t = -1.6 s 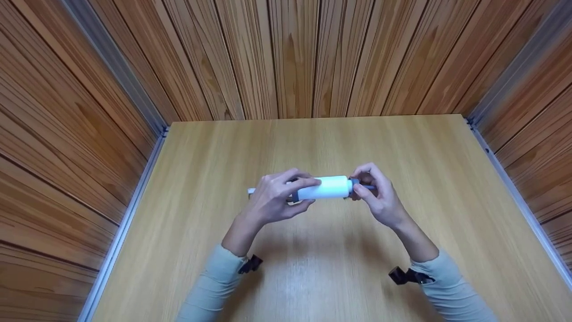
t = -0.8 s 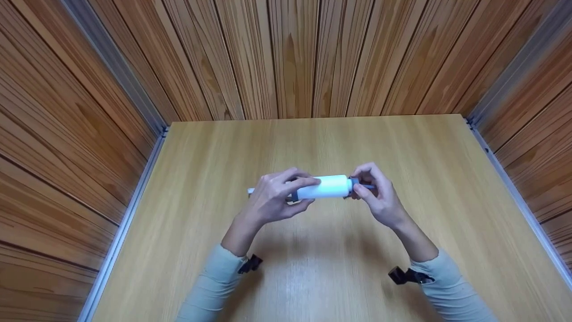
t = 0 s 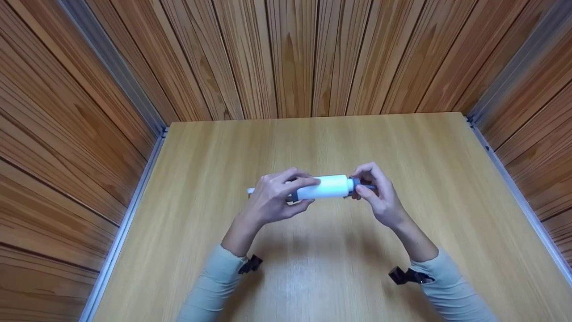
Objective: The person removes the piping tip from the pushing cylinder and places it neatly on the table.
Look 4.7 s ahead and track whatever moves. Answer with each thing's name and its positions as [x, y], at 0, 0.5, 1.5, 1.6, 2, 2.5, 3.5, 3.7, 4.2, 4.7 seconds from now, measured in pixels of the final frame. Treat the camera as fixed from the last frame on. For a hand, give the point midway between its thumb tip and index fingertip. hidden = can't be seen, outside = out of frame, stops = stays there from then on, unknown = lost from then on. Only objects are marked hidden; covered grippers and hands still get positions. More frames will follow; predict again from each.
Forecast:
white icing syringe with gray handle: [316, 188] [316, 188] [314, 186] [314, 186] [313, 185] [307, 189] [288, 198] [287, 201] [282, 206] [281, 212]
left hand: [320, 192] [320, 193] [320, 190] [319, 189] [317, 190] [310, 192] [291, 201] [290, 204] [284, 210] [283, 214]

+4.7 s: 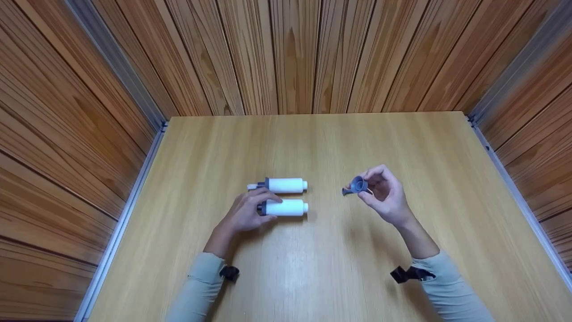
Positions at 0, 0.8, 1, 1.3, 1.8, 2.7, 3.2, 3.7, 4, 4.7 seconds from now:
white icing syringe with gray handle: [281, 208] [281, 210] [281, 210] [281, 211] [281, 212] [281, 216] [287, 218] stops
gray screw-on ring: [358, 185] [358, 186] [358, 185] [357, 186] [354, 186] [344, 189] [340, 191] [335, 192] [332, 192] [328, 193]
long gray piping tip: [368, 191] [368, 192] [368, 192] [367, 192] [365, 190] [356, 193] [350, 195] [345, 196] [343, 196] [339, 196]
left hand: [283, 211] [283, 213] [282, 213] [283, 213] [283, 211] [286, 211] [293, 202] [306, 195] [312, 193] [325, 192]
right hand: [364, 187] [364, 188] [365, 188] [364, 188] [360, 187] [348, 191] [344, 193] [339, 194] [336, 193] [333, 191]

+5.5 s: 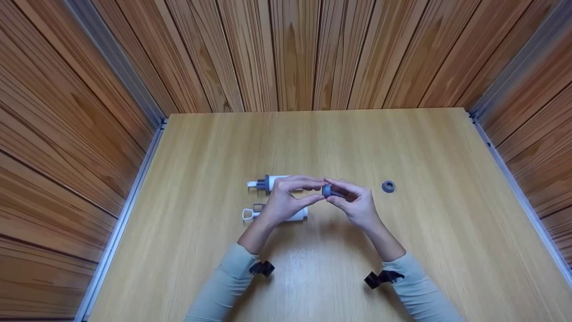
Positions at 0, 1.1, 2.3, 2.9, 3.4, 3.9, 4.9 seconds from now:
long gray piping tip: [337, 194] [329, 190] [327, 191] [322, 190] [323, 186] stops
right hand: [331, 190] [341, 193] [338, 194] [337, 194] [342, 191] stops

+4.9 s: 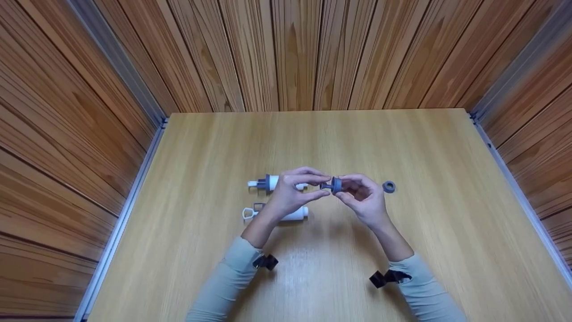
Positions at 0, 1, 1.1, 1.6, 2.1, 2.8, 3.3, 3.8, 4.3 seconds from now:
gray screw-on ring: [336, 185] [345, 184] [347, 185] [366, 185] [384, 186] [389, 197] [392, 203] [392, 206] [391, 209]
long gray piping tip: [328, 186] [330, 187] [331, 188] [347, 192] [359, 193] [364, 207] [361, 213] [356, 211] [356, 214]
left hand: [333, 187] [330, 189] [332, 190] [347, 194] [361, 196] [365, 209] [360, 214] stops
right hand: [343, 187] [351, 186] [353, 187] [372, 187] [391, 189] [397, 201] [399, 205] [400, 209] [398, 210]

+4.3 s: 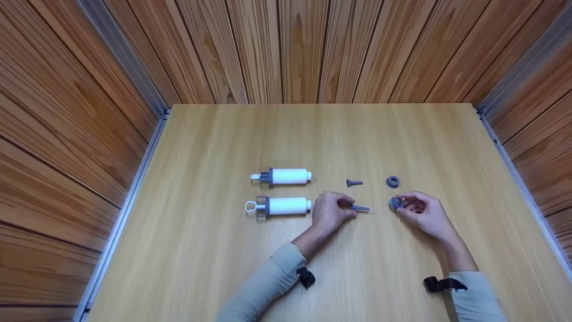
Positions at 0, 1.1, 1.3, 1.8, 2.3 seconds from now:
left hand: [360, 208] [360, 210] [360, 210] [360, 210] [353, 198]
right hand: [402, 205] [401, 207] [400, 207] [402, 205] [408, 193]

